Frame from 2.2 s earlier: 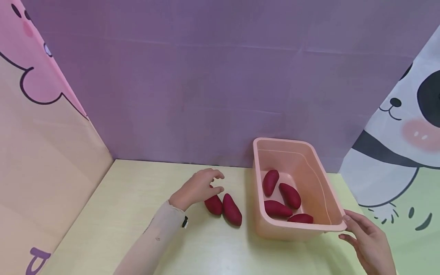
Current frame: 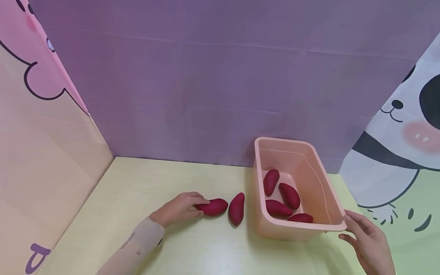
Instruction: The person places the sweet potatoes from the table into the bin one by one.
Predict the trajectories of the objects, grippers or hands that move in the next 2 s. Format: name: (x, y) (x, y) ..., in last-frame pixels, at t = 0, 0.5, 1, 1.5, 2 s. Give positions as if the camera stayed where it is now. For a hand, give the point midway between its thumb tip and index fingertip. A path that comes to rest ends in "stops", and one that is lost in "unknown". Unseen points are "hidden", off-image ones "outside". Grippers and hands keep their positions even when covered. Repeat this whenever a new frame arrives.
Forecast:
dark red sweet potato: (212, 207) (217, 201) (232, 177) (268, 165) hidden
left hand: (201, 207) (205, 201) (218, 179) (252, 166) unknown

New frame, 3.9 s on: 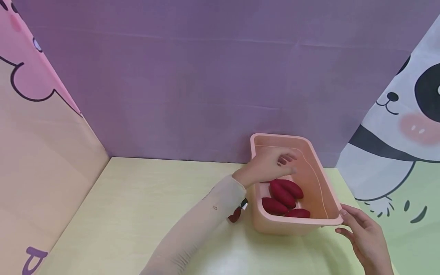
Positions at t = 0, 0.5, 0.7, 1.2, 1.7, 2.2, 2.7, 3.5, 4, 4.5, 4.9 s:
dark red sweet potato: (234, 215) (234, 215) (234, 215) (233, 205) (233, 204) (235, 203) (236, 202) (227, 201) (227, 181) (250, 153) (290, 145)
left hand: (288, 163) (242, 167) (233, 176) (227, 198) (229, 204) (225, 202) (226, 200) (218, 198) (218, 181) (240, 154) (279, 144)

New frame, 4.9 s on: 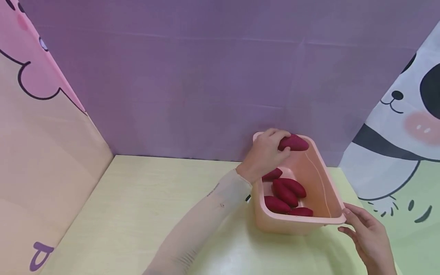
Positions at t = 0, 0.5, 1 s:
dark red sweet potato: (293, 143) (308, 151) hidden
left hand: (282, 142) (297, 148) unknown

